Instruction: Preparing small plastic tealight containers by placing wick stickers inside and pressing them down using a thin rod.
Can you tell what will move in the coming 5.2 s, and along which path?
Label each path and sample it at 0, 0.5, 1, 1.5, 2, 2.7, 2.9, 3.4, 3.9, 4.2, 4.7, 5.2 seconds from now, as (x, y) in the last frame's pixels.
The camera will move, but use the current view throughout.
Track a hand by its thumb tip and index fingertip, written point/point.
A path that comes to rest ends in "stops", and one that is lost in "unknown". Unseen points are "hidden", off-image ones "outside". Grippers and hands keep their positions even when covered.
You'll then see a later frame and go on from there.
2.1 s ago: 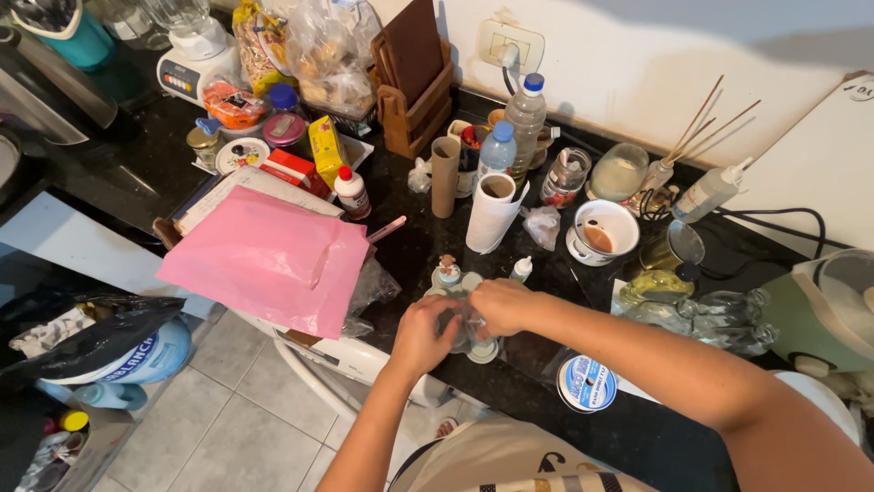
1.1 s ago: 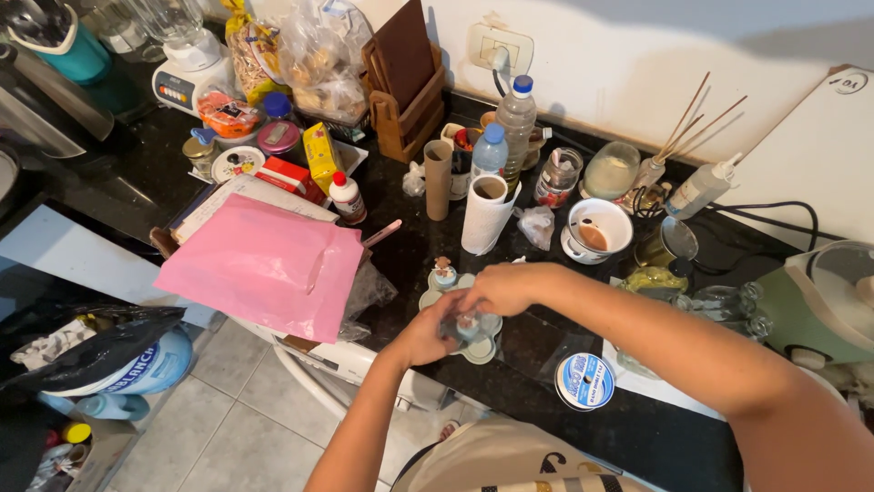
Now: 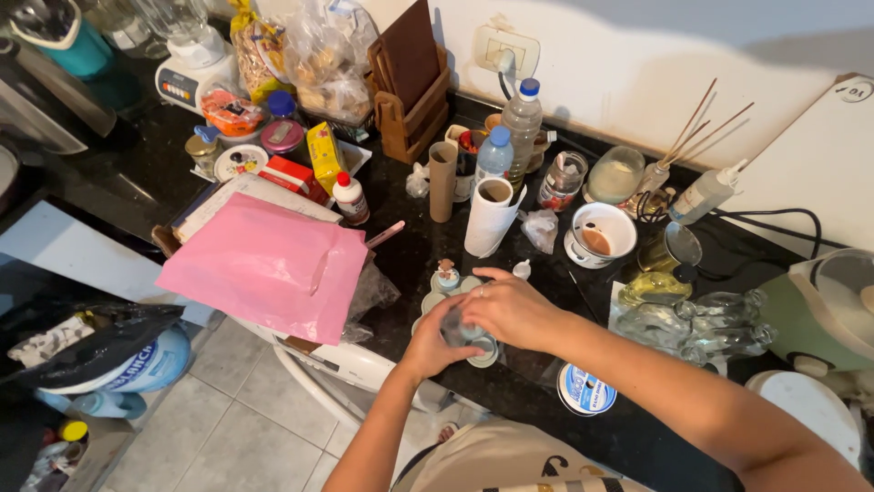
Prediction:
teddy bear candle with blue base: (467, 331) (467, 331) (467, 331) (470, 327) (549, 307) (557, 309) (556, 319) (542, 313) (545, 308) (550, 313) (550, 313) (541, 312)
small clear cellophane bag: (462, 325) (461, 322) (469, 319) (472, 323) (554, 300) (562, 308) (563, 308) (549, 306) (549, 303) (562, 311) (546, 311) (544, 301)
left hand: (484, 355)/(468, 296) (461, 354)/(460, 310) (448, 341)/(461, 312) (454, 333)/(461, 315) (531, 312)/(541, 287) (543, 317)/(547, 317) (549, 311)/(547, 307) (545, 299)/(554, 301) (534, 299)/(540, 298) (545, 308)/(549, 305) (518, 320)/(518, 305) (516, 316)/(519, 310)
right hand: (463, 320)/(465, 321) (478, 318)/(469, 309) (504, 322)/(496, 267) (487, 320)/(484, 310) (567, 305)/(566, 289) (584, 307)/(588, 309) (592, 302)/(594, 304) (548, 322)/(553, 306) (557, 318)/(561, 315) (572, 326)/(586, 280) (574, 329)/(570, 304) (559, 316)/(560, 313)

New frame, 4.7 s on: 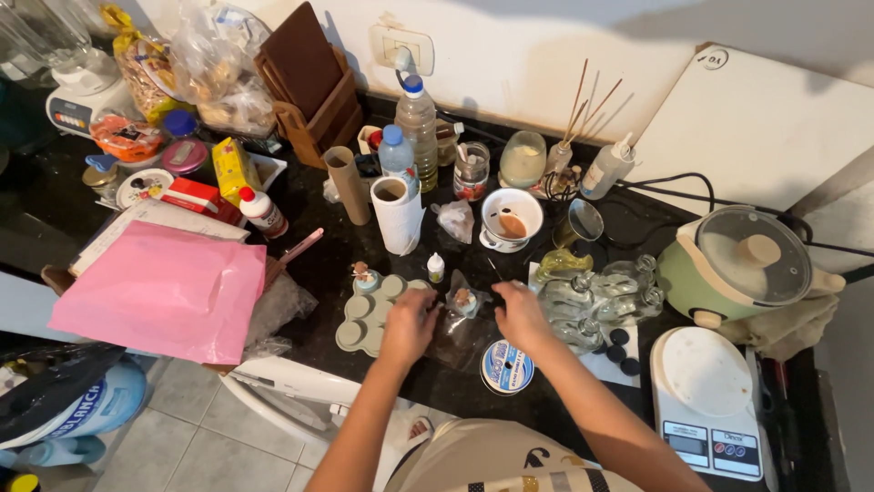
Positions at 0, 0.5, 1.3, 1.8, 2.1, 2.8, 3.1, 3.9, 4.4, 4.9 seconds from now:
small clear cellophane bag: (457, 344) (457, 344) (457, 344) (457, 344) (457, 344) (457, 344) (456, 344) (413, 388) (432, 328) (432, 306)
left hand: (437, 311)/(436, 296) (445, 307)/(447, 300) (467, 297)/(470, 288) (450, 291)/(453, 288) (458, 298)/(455, 279) (472, 359)/(472, 355) (427, 363)/(435, 360) (408, 428)/(379, 359) (366, 341)/(371, 336) (367, 308)/(374, 301)
right hand: (497, 312)/(492, 288) (487, 301)/(489, 298) (474, 304)/(472, 292) (498, 284)/(501, 282) (504, 294)/(511, 270) (507, 392)/(512, 367) (502, 356)/(487, 324) (421, 341)/(433, 337) (498, 279)/(501, 273) (501, 301)/(502, 288)

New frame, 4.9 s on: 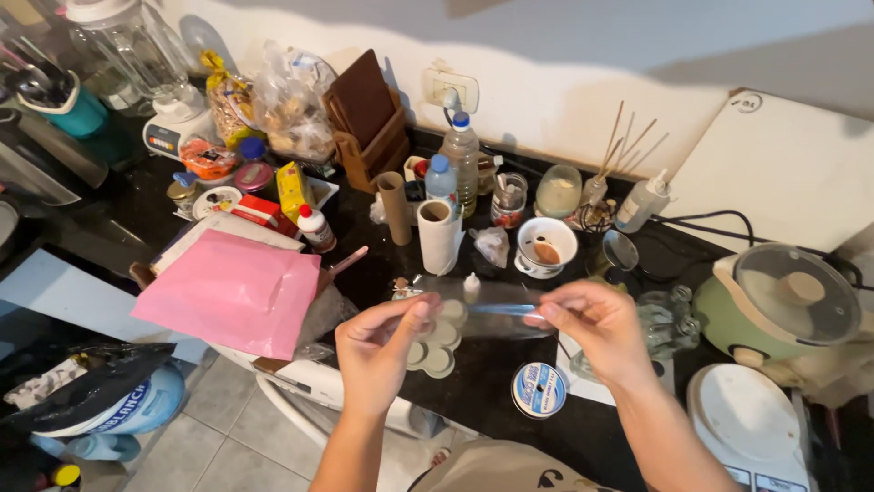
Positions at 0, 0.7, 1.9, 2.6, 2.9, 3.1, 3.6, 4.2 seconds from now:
small clear cellophane bag: (481, 309) (453, 279) (430, 298) (429, 298) (454, 299) (467, 309) (489, 341) (480, 331)
thin brown rod-like paintbrush: hidden hidden hidden (546, 294) (612, 265) (554, 248) (488, 266) (471, 330)
left hand: (422, 306)/(428, 301) (424, 264)/(427, 263) (413, 295)/(416, 284) (414, 305)/(412, 287) (428, 311)/(427, 293) (442, 323)/(438, 302) (459, 325)/(449, 297) (424, 289)/(419, 269)
right hand: (542, 313)/(544, 301) (484, 263)/(488, 251) (552, 333)/(555, 313) (549, 320)/(556, 301) (633, 283)/(621, 277) (570, 262)/(557, 264) (498, 258)/(478, 229) (474, 248)/(470, 255)

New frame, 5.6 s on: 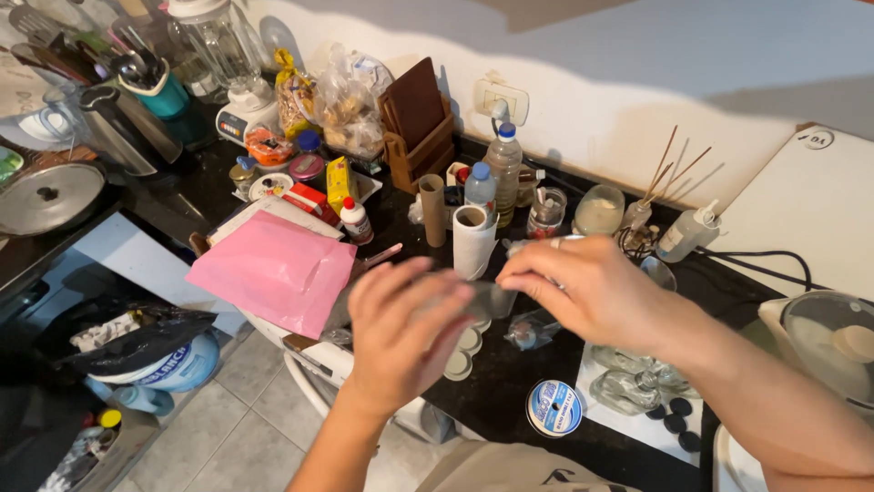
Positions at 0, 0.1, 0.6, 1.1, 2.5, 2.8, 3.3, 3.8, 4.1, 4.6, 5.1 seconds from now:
small clear cellophane bag: (481, 302) (489, 310) (501, 312) (501, 323) (533, 331) (531, 324) (516, 329) (513, 325) (509, 326) (509, 326) (497, 321)
thin brown rod-like paintbrush: (509, 294) (511, 296) (520, 310) hidden hidden hidden hidden hidden hidden hidden hidden
left hand: (475, 313)/(465, 290) (472, 312)/(490, 301) (505, 334)/(508, 334) (489, 349)/(482, 344) (513, 366)/(517, 363) (516, 365)/(516, 361) (506, 352)/(509, 355) (496, 351)/(497, 355) (502, 349)/(498, 348) (499, 349)/(493, 353) (487, 352)/(484, 354)
right hand: (509, 290)/(500, 282) (506, 299)/(498, 287) (523, 289)/(523, 276) (538, 330)/(533, 329) (534, 329)/(533, 319) (525, 337)/(520, 343) (512, 320)/(513, 318) (508, 311)/(513, 309) (513, 305)/(518, 306) (496, 298)/(495, 299) (498, 299)/(506, 299)

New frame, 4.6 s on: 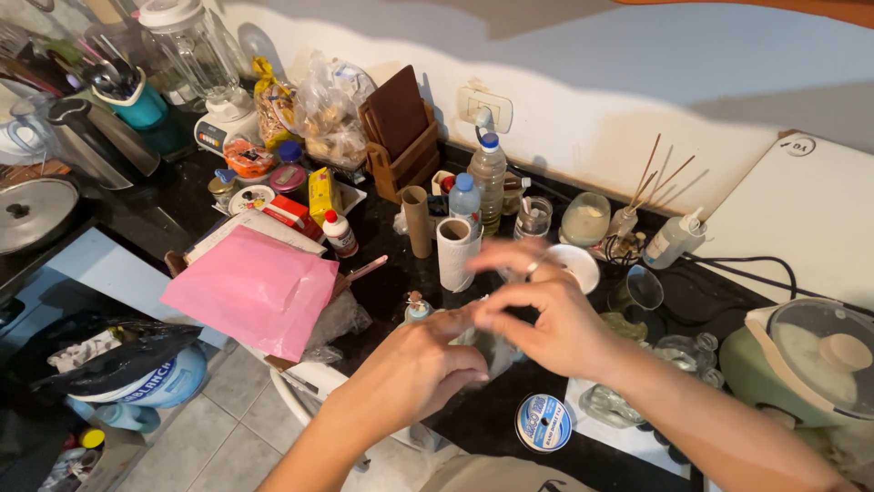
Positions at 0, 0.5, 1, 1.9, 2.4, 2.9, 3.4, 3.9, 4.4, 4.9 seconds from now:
teddy bear candle with blue base: (417, 306) (417, 306) (417, 306) (417, 306) (417, 307) (441, 278) (469, 305) (485, 317) (490, 317) (502, 313)
small clear cellophane bag: (492, 348) (480, 342) (465, 362) (404, 397) (382, 379) (405, 361) (454, 330) (465, 343) (466, 340) (474, 327)
left hand: (483, 373)/(476, 377) (471, 374)/(468, 377) (452, 390)/(449, 395) (388, 433)/(390, 434) (365, 419)/(362, 422) (391, 397)/(390, 395) (457, 361)/(457, 361) (481, 369)/(487, 360) (479, 371)/(478, 374) (461, 346)/(473, 351)
right hand: (478, 320)/(477, 322) (480, 321)/(488, 320) (558, 343)/(562, 326) (430, 329)/(440, 313) (411, 321)/(429, 316) (438, 307)/(432, 272) (464, 338)/(462, 310) (479, 348)/(479, 323) (478, 349)/(487, 319) (493, 348)/(505, 309)

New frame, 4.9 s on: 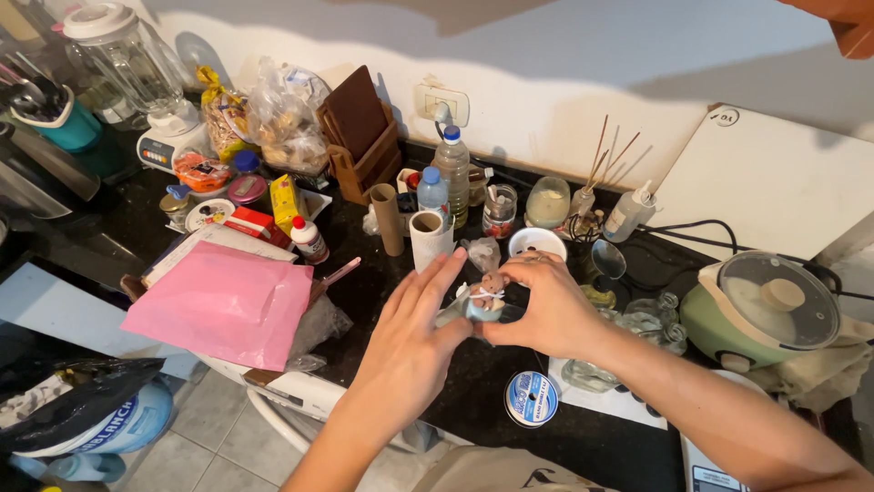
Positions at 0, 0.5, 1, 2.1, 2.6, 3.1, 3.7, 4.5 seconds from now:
teddy bear candle with blue base: (485, 298) (490, 321) (495, 328) (499, 332) (498, 330) (499, 342) (505, 352) (501, 363)
small clear cellophane bag: (460, 314) (462, 357) (460, 369) (456, 354) (445, 346) (459, 352) (468, 364) (468, 366)
left hand: (451, 333)/(463, 336) (460, 346)/(477, 352) (441, 337)/(457, 305) (430, 330)/(402, 269) (471, 376)/(448, 322) (504, 381)/(474, 304) (484, 347)/(490, 342) (488, 344)/(492, 338)
right hand: (480, 332)/(487, 295) (485, 353)/(473, 329) (493, 364)/(476, 332) (497, 366)/(479, 330) (487, 365)/(474, 321) (496, 363)/(510, 358) (496, 386)/(491, 349) (497, 400)/(500, 366)

